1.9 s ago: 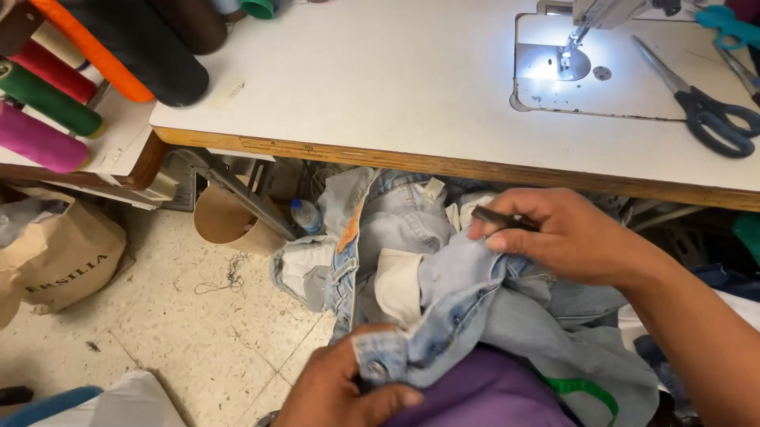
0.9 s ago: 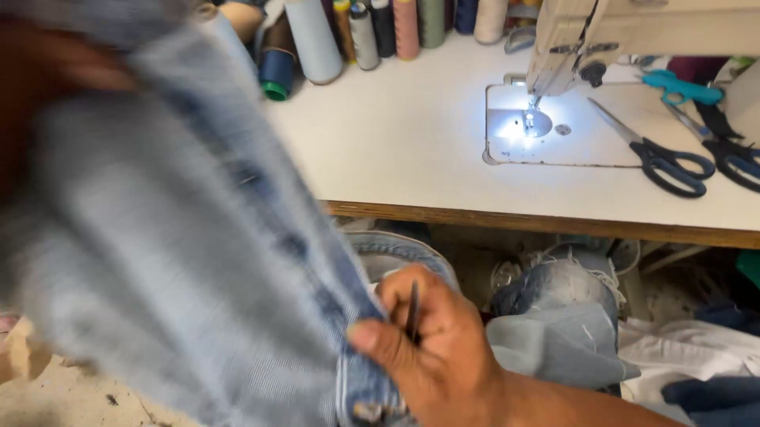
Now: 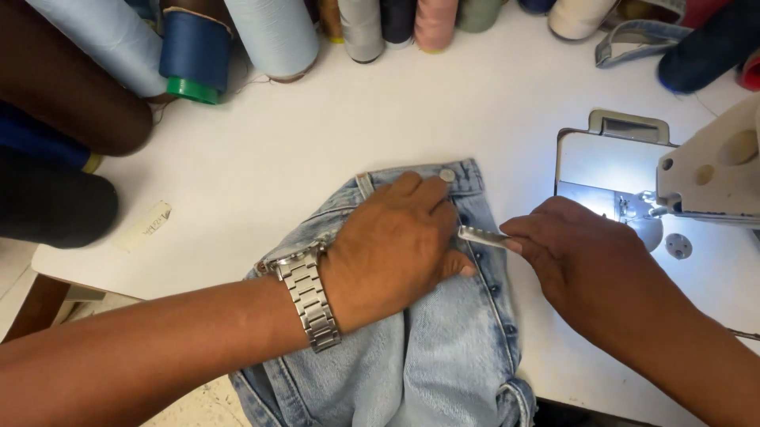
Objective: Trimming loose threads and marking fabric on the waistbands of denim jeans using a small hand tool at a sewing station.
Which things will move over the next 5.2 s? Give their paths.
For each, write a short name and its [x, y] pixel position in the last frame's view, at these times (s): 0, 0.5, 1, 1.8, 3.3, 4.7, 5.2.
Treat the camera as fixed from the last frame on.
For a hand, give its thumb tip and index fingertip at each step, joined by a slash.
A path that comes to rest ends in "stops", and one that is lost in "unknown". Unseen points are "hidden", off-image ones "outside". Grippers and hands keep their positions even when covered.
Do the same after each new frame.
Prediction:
light blue denim jeans: [398, 332] [404, 345] [410, 355] [413, 357] [404, 367] [403, 381] [391, 366]
thin metal blade with red end: [499, 241] [498, 248] [492, 253] [500, 268] [488, 285] [610, 336] [506, 251]
left hand: [474, 266]/[438, 233] [488, 283]/[448, 242] [504, 316]/[460, 224] [504, 326]/[470, 223] [501, 337]/[468, 224] [509, 351]/[475, 238] [492, 335]/[465, 223]
right hand: [518, 245]/[505, 239] [516, 250]/[499, 241] [504, 256]/[489, 243] [513, 275]/[497, 264] [503, 292]/[492, 273] [612, 360]/[585, 317] [523, 260]/[509, 250]

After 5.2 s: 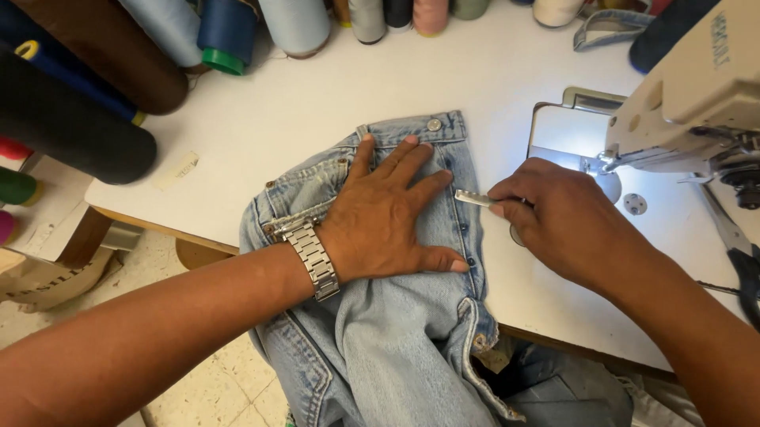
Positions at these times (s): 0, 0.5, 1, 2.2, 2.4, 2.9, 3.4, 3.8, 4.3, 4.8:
light blue denim jeans: [374, 297] [379, 310] [379, 315] [382, 315] [380, 316] [380, 333] [384, 330] [379, 330] stops
thin metal blade with red end: [487, 200] [478, 218] [481, 228] [488, 258] [493, 263] [476, 240] [484, 251] [490, 266] [485, 269] [493, 288]
left hand: [465, 268]/[448, 173] [477, 269]/[453, 197] [488, 287]/[458, 186] [490, 298]/[462, 188] [489, 300]/[464, 188] [477, 274]/[456, 227] [481, 296]/[463, 217] [480, 300]/[464, 218] [480, 303]/[467, 219] [479, 306]/[468, 221]
right hand: [501, 208]/[490, 201] [487, 220]/[480, 215] [488, 232]/[481, 223] [496, 263]/[487, 258] [502, 269]/[495, 267] [487, 242]/[474, 233] [491, 256]/[483, 248] [499, 274]/[491, 269] [492, 282]/[487, 272] [505, 302]/[493, 294]

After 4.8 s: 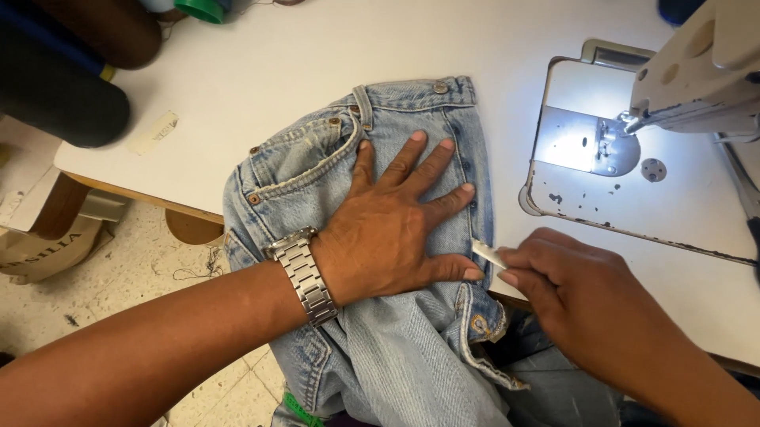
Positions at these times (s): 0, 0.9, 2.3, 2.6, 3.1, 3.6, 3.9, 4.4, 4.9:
light blue denim jeans: [374, 301] [373, 304] [373, 306] [376, 305] [381, 317] [380, 320] [336, 248] [356, 269] [359, 265]
thin metal blade with red end: [494, 256] [485, 242] [496, 286] [492, 274] [484, 273] [501, 288] [538, 266] [501, 242] hidden
left hand: [480, 274]/[470, 185] [440, 245]/[456, 213] [476, 278]/[469, 197] [458, 260]/[470, 198] [457, 275]/[469, 232] [456, 281]/[474, 229] [469, 303]/[453, 286] [477, 359]/[478, 294] [479, 358]/[479, 297]
right hand: [507, 270]/[494, 262] [497, 252]/[482, 239] [509, 300]/[486, 290] [508, 285]/[491, 283] [496, 282]/[480, 278] [523, 310]/[503, 294] [560, 293]/[538, 260] [528, 261]/[516, 247] [547, 276]/[524, 258]

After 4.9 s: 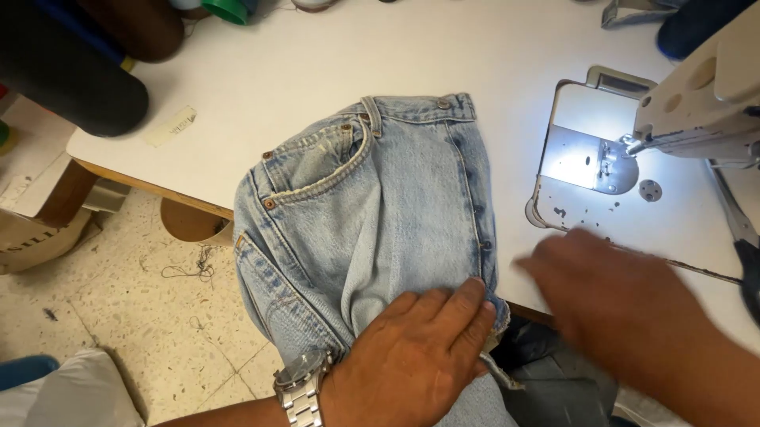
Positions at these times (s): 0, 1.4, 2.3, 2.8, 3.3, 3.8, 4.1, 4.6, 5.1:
light blue denim jeans: [374, 267] [375, 271] [372, 277] [375, 275] [374, 270] [376, 269] [378, 270] [376, 271] [379, 241]
thin metal blade with red end: hidden hidden hidden hidden hidden hidden hidden [512, 173] [601, 205]
left hand: [486, 363]/[490, 303] [479, 354]/[487, 323] [453, 171]/[452, 147] [451, 187]/[454, 138] [450, 207]/[456, 133] [447, 210]/[456, 133] [446, 210]/[456, 133] [442, 180]/[455, 140] [463, 128]/[455, 118]
right hand: [551, 287]/[529, 268] [560, 241]/[536, 228] [508, 169]/[489, 157] [508, 183]/[480, 173] [508, 178]/[479, 170] [515, 194]/[481, 193] [515, 197]/[482, 200] [537, 190]/[519, 175] [508, 202]/[509, 172]

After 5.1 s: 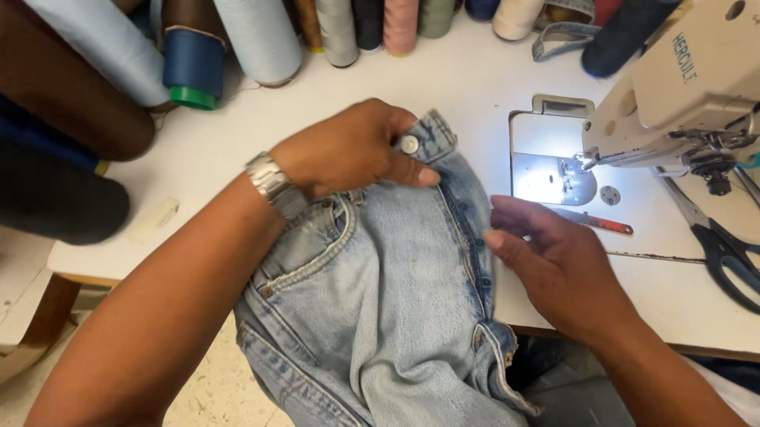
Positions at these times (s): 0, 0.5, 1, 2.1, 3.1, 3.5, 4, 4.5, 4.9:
light blue denim jeans: [380, 297] [362, 286] [369, 294] [377, 306] [378, 309] stops
left hand: [436, 180]/[426, 171] [427, 147]/[425, 142] [421, 177]/[409, 129] [428, 256]/[414, 200] stops
right hand: [490, 236]/[483, 205] [456, 254]/[470, 232] [458, 251]/[448, 238] [434, 251]/[428, 219] [481, 254]/[458, 264] [441, 249]/[432, 232] [444, 253]/[430, 240] [446, 256]/[433, 244] [448, 242]/[433, 237]

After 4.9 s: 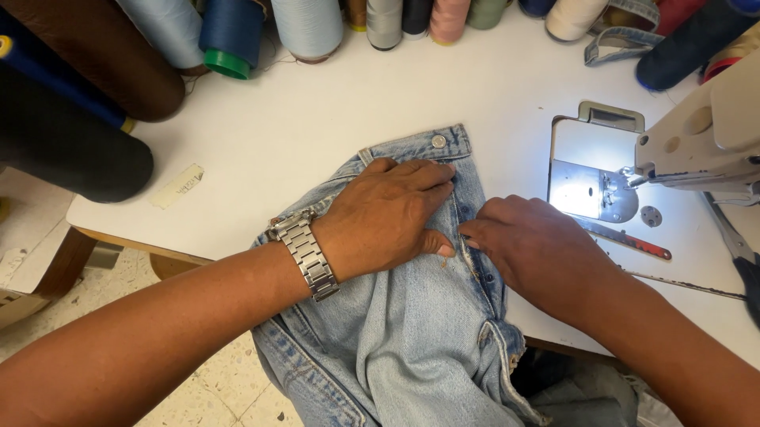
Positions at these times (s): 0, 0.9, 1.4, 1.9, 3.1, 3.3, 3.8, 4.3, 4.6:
light blue denim jeans: [394, 306] [393, 307] [393, 304] [388, 350] outside outside outside outside outside
thin metal blade with red end: [608, 234] [608, 234] [608, 234] [608, 234] [608, 234] [608, 234] [608, 234] [608, 234] [584, 217]
left hand: [450, 255]/[445, 194] [442, 242]/[458, 205] [443, 230]/[442, 215] [444, 247]/[424, 220] outside outside outside unknown
right hand: [478, 244]/[462, 236] [493, 288]/[485, 280] [482, 313]/[484, 292] [487, 395]/[522, 333] outside outside outside [589, 381]/[573, 358] [618, 253]/[601, 240]

